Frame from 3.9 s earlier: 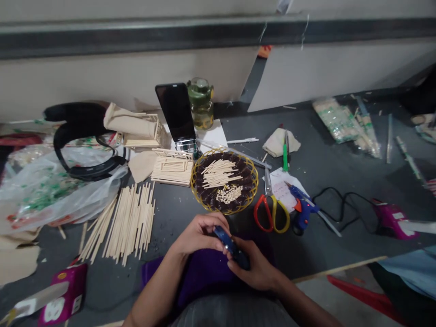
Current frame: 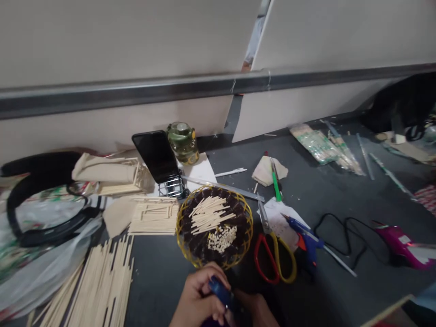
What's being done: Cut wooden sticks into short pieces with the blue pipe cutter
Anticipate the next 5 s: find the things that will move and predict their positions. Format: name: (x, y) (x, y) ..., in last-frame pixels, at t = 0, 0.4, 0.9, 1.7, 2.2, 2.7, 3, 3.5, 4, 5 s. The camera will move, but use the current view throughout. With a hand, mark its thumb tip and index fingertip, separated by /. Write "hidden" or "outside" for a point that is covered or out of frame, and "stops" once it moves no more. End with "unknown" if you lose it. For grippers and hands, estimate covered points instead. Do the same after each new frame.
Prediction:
blue pipe cutter: (222, 298) (231, 290) (271, 309) (270, 324) (274, 314) (279, 309) (256, 295) (260, 280) stops
small wooden stick piece: hidden hidden (214, 252) (201, 256) (198, 285) (207, 287) (219, 300) (224, 311) outside (213, 303)
left hand: (225, 308)/(226, 292) (226, 282)/(222, 279) (219, 261)/(215, 246) (196, 270)/(199, 248) (202, 282)/(199, 274) (208, 297)/(209, 275) (217, 307)/(222, 273) (223, 319)/(223, 289) outside/(232, 315) (218, 314)/(212, 303)
right hand: (224, 325)/(216, 325) outside outside outside outside outside/(249, 325) (230, 321)/(233, 297) (230, 311)/(233, 299) (232, 318)/(236, 300) (242, 314)/(240, 295)

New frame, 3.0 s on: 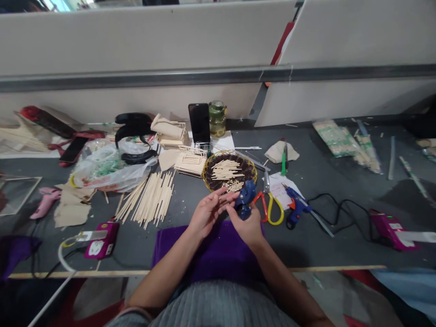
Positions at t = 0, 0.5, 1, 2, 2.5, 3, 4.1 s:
blue pipe cutter: (245, 199) (249, 191) (250, 190) (249, 195) (245, 194) (244, 189) (233, 214)
small wooden stick piece: (223, 196) (225, 200) (226, 207) (220, 196) (224, 201) (225, 205) (218, 192)
left hand: (222, 194)/(227, 189) (224, 199)/(226, 194) (228, 207)/(229, 201) (221, 199)/(219, 198) (225, 203)/(222, 203) (228, 206)/(229, 205) (217, 191)/(219, 191)
right hand: (228, 206)/(231, 198) (228, 200)/(231, 199) (229, 201)/(233, 199) (235, 206)/(236, 203) (229, 205)/(231, 202) (226, 201)/(231, 200) (227, 232)/(223, 224)

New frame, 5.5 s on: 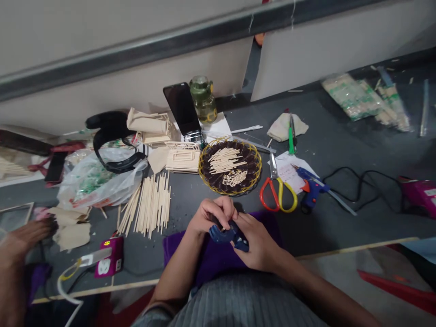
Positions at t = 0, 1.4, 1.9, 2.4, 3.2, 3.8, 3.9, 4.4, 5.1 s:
blue pipe cutter: (229, 234) (225, 225) (229, 218) (233, 211) (231, 227) stops
left hand: (218, 231)/(224, 230) (221, 227)/(228, 220) unknown
right hand: (234, 241)/(226, 227) (223, 233)/(229, 234) unknown

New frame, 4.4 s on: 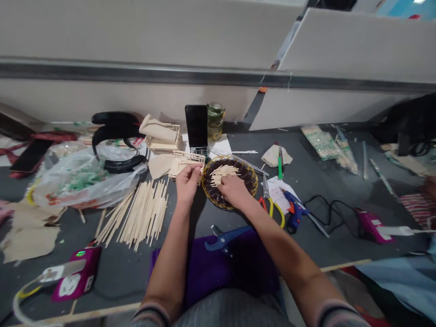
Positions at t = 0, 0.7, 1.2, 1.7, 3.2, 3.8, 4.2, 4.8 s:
blue pipe cutter: (224, 240) (224, 240) (226, 238) (226, 237) (274, 149) (270, 153) stops
flat white strip: (245, 153) (245, 153) (245, 153) (245, 153) (245, 153) (240, 142) (229, 151) (234, 166)
left hand: (200, 167)/(203, 166) (202, 169)/(205, 168) (204, 170)/(207, 170) (209, 173)/(213, 172) (207, 171)/(209, 171) (200, 168)/(202, 167) (198, 169)/(201, 166) (213, 178)/(215, 175)
right hand: (220, 188)/(220, 190) (223, 187)/(222, 188) (240, 219)/(239, 219) (242, 230)/(236, 231) (256, 149)/(254, 150) (245, 144)/(243, 145) (233, 160)/(233, 159) (244, 187)/(242, 187)

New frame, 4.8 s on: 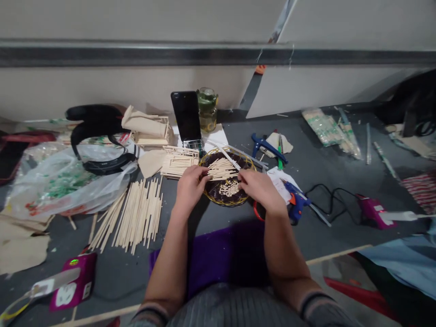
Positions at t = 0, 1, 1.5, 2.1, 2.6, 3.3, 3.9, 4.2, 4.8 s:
blue hot glue gun: (297, 202) (297, 202) (297, 196) (301, 193) (301, 190) (305, 192) (304, 192) (304, 190) (298, 190)
red and yellow scissors: (259, 208) (259, 208) (259, 208) (279, 198) (276, 192) (272, 189) (268, 186) stops
left hand: (208, 175)/(210, 172) (221, 187)/(225, 191) (239, 186)/(240, 187) (272, 220)/(269, 216) (265, 207)/(266, 204) (255, 203)/(262, 197) (255, 200)/(259, 192) stops
right hand: (242, 182)/(240, 182) (248, 180)/(243, 182) (298, 202)/(302, 209) (296, 200)/(301, 203) (295, 197)/(301, 196) (299, 197)/(305, 196) (298, 198)/(298, 192) (297, 195)/(293, 192) (301, 193)/(303, 193)

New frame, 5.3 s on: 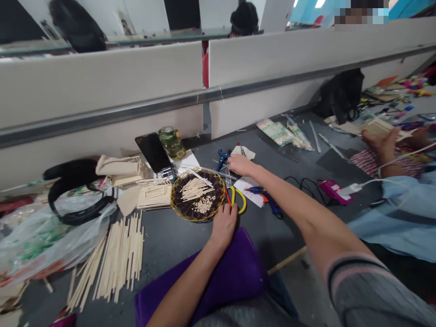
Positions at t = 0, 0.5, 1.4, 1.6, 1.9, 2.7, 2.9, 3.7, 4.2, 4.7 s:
small wooden stick piece: hidden hidden (214, 215) (211, 210) (201, 199) (188, 202) (187, 202) (187, 201) (189, 200) (177, 197)
short wooden stick: hidden hidden hidden hidden (224, 185) (191, 201) (190, 200) (188, 200) (192, 204) hidden
left hand: (229, 214)/(235, 205) (228, 212)/(232, 205) (211, 212)/(218, 214) (213, 214)/(218, 212) (204, 204)/(204, 199) (190, 202)/(187, 200) (185, 199)/(186, 203) (193, 203)/(186, 194) (192, 203)/(190, 203) (178, 198)/(182, 195)
right hand: (230, 168)/(232, 171) (231, 166)/(232, 169) (222, 216)/(218, 217) (217, 215)/(213, 216) (227, 184)/(223, 188) (189, 196)/(187, 198) (188, 195)/(188, 197) (191, 203)/(188, 204) (192, 200)/(193, 205) (217, 169)/(218, 172)

